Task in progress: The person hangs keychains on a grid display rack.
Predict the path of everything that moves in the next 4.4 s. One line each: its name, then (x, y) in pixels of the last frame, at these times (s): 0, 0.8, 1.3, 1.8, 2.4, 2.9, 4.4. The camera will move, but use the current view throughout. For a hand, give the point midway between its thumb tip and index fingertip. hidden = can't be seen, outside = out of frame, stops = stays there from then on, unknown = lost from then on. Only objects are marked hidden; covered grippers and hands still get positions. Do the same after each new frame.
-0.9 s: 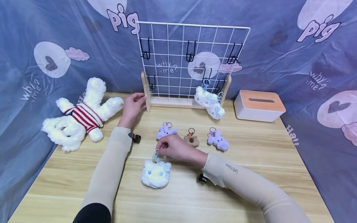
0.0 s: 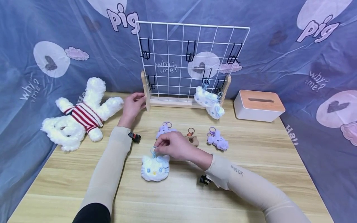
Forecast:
white cat plush keychain: (155, 168) (155, 156) (154, 150) (151, 141) (152, 131) (155, 124) (151, 107)
right hand: (157, 151) (155, 146) (153, 140) (151, 130) (153, 117) (154, 108) (152, 93)

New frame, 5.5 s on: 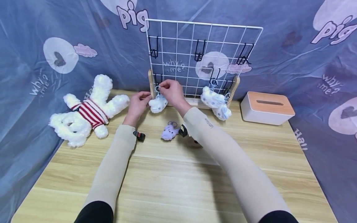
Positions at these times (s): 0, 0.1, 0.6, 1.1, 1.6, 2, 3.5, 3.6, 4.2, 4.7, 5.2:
right hand: (162, 86) (162, 86) (163, 85) (165, 87) (174, 95) (188, 102) (225, 129) (224, 130) stops

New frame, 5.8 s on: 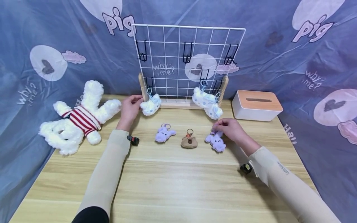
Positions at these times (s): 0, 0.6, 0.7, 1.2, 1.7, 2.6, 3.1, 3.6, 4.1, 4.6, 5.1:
purple bunny plush keychain: (217, 143) (214, 139) (214, 138) (213, 133) (215, 125) (221, 104) (225, 92) (230, 85) (228, 84) (225, 82) (224, 79)
right hand: (217, 127) (221, 123) (221, 122) (222, 119) (224, 112) (232, 85) (240, 69) (244, 62) (241, 61) (238, 60) (237, 58)

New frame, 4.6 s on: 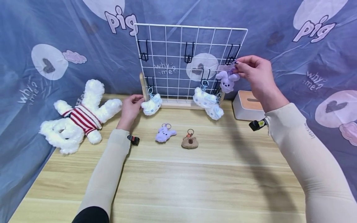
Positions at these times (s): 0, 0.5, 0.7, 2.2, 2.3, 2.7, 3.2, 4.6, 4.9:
right hand: (240, 60) (239, 58) (238, 57) (241, 70) (240, 73) (232, 86) (217, 104) (196, 127) (195, 129)

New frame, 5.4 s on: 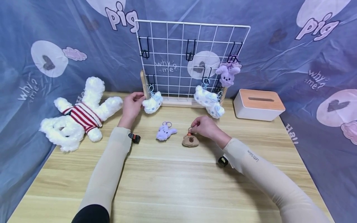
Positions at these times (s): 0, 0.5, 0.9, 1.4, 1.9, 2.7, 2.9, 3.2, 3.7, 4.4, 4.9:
brown capybara plush keychain: (191, 141) (191, 143) (190, 143) (190, 143) (191, 143) (184, 131) (188, 135) (185, 124) (187, 122) (190, 110) (190, 97)
right hand: (194, 131) (194, 132) (194, 132) (194, 132) (193, 128) (191, 123) (191, 122) (190, 119) (192, 111) (196, 92) (196, 79)

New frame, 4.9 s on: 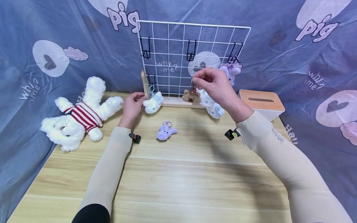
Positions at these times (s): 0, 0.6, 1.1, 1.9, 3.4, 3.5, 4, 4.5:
brown capybara plush keychain: (191, 97) (191, 82) (191, 77) (189, 74) stops
right hand: (197, 79) (196, 62) (197, 55) (196, 54) (197, 66) (196, 69) (189, 83) (183, 96)

